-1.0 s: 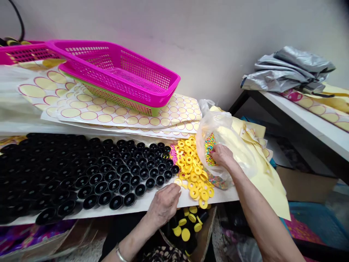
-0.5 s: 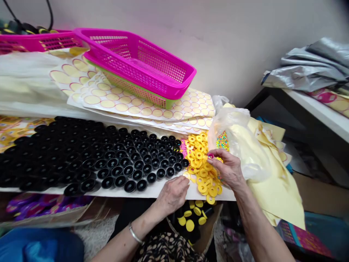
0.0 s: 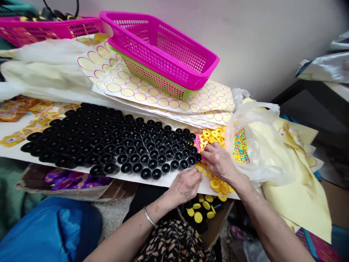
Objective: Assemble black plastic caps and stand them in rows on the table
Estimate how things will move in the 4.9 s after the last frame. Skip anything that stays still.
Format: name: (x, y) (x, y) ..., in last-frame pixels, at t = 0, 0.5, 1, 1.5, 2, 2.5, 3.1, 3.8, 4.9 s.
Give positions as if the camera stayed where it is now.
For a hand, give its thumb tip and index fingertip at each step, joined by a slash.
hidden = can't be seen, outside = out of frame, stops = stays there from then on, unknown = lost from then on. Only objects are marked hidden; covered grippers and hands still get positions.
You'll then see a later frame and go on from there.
small pink scoop: (234, 150) (241, 149) (235, 146) (239, 149) (195, 159) (223, 149) (238, 148) (200, 148) (239, 144)
right hand: (203, 157)/(203, 161) (236, 149)/(235, 146) (234, 151)/(233, 151) (235, 153)/(236, 148) (198, 162)/(196, 165) (224, 152)/(219, 151) (234, 148)/(235, 147) (203, 151)/(200, 153) (236, 144)/(236, 143)

